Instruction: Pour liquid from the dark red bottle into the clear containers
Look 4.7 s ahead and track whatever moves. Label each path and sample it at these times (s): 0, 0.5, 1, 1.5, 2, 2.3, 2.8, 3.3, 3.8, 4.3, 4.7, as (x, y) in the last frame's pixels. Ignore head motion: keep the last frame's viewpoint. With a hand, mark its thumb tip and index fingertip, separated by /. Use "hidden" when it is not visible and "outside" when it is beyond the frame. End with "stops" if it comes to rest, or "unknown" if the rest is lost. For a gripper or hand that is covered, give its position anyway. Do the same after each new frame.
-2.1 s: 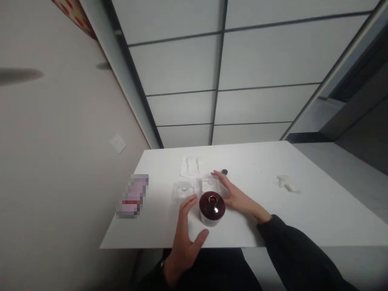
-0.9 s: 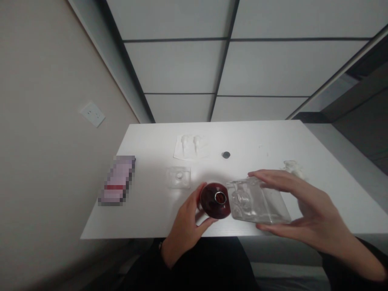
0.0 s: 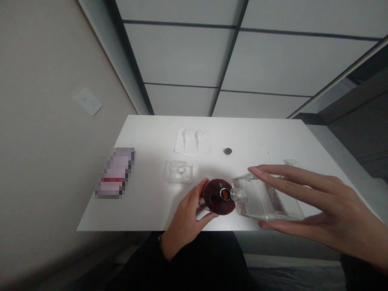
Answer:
right hand: (260, 222)/(251, 174) (262, 217)/(249, 174) (263, 217)/(248, 175) (262, 217)/(247, 174) (265, 218)/(249, 173) (265, 216)/(248, 173) (265, 215)/(246, 176) (262, 211)/(241, 173) (260, 214)/(239, 172) stops

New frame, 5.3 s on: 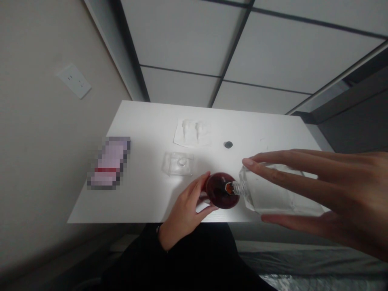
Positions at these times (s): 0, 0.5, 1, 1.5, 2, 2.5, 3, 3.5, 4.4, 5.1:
dark red bottle: (221, 191) (220, 188) (217, 187) (215, 186) (214, 186) (211, 186) (210, 186) (209, 186) (211, 189) (213, 190)
clear square container: (279, 190) (277, 189) (262, 185) (259, 186) (248, 182) (243, 184) (239, 186) (239, 185) (247, 195) (246, 199)
left hand: (217, 206)/(210, 173) (217, 206)/(211, 173) (216, 204)/(209, 171) (216, 203)/(207, 170) (215, 202)/(208, 170) (215, 201)/(207, 170) (213, 200)/(205, 170) (212, 199)/(204, 170) (216, 201)/(208, 171) (218, 204)/(209, 172)
right hand: (266, 204)/(244, 166) (260, 207)/(243, 169) (253, 196)/(237, 163) (253, 200)/(238, 170) (247, 201)/(237, 172) (243, 204)/(243, 172) (239, 199)/(239, 175) (234, 204)/(234, 170) (234, 209)/(229, 167) unknown

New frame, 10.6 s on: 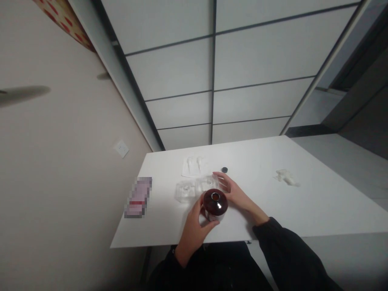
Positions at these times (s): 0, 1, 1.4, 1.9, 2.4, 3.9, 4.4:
dark red bottle: (214, 205) (217, 204) (217, 204) (217, 204) (226, 212) (233, 210) (230, 208)
clear square container: (186, 191) (189, 188) (192, 189) (191, 186) (184, 197) (213, 216) (213, 216)
left hand: (217, 221)/(205, 194) (190, 199)/(182, 181) (190, 200)/(184, 182) (194, 200)/(183, 177) (187, 205)/(175, 188) (217, 234)/(208, 204) (217, 234)/(208, 204)
right hand: (213, 193)/(212, 174) (216, 184)/(214, 177) (216, 182)/(213, 176) (230, 220)/(228, 187) (213, 218)/(225, 196) (237, 226)/(228, 194) (236, 223)/(224, 194)

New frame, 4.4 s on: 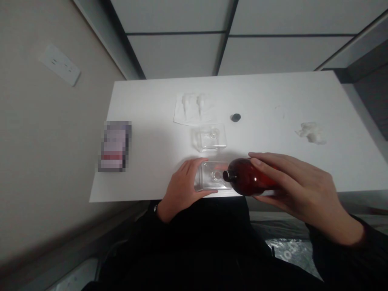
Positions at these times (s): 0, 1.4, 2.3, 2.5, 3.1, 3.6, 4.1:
dark red bottle: (252, 177) (256, 174) (259, 175) (259, 174) (261, 174) stops
right hand: (249, 190)/(250, 158) (257, 181)/(252, 160) (263, 181)/(252, 157) (264, 181)/(254, 156) (268, 182)/(253, 159) (276, 181)/(257, 159) (279, 185)/(256, 160)

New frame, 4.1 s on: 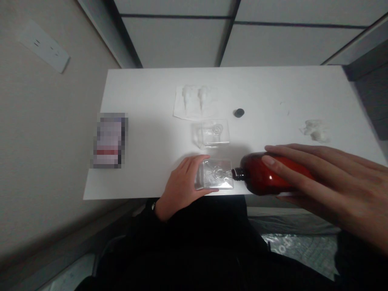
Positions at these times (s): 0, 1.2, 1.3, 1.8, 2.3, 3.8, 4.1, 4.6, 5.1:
dark red bottle: (272, 174) (273, 174) (272, 174) (263, 173) (277, 171) (267, 155) (259, 145) stops
clear square container: (215, 174) (215, 174) (215, 174) (215, 174) (196, 171) (193, 150) stops
left hand: (216, 190)/(209, 159) (216, 190)/(210, 159) (217, 190)/(210, 159) (216, 189)/(210, 159) (201, 183)/(190, 153) (206, 162)/(208, 125) (206, 163)/(206, 126) (206, 164)/(204, 122) (208, 164)/(205, 121)
right hand: (287, 186)/(266, 160) (298, 188)/(272, 159) (297, 188)/(268, 161) (266, 186)/(258, 155) (256, 183)/(289, 148) (251, 165)/(275, 138) (252, 156)/(259, 130) (257, 150)/(255, 128) (261, 147)/(255, 127)

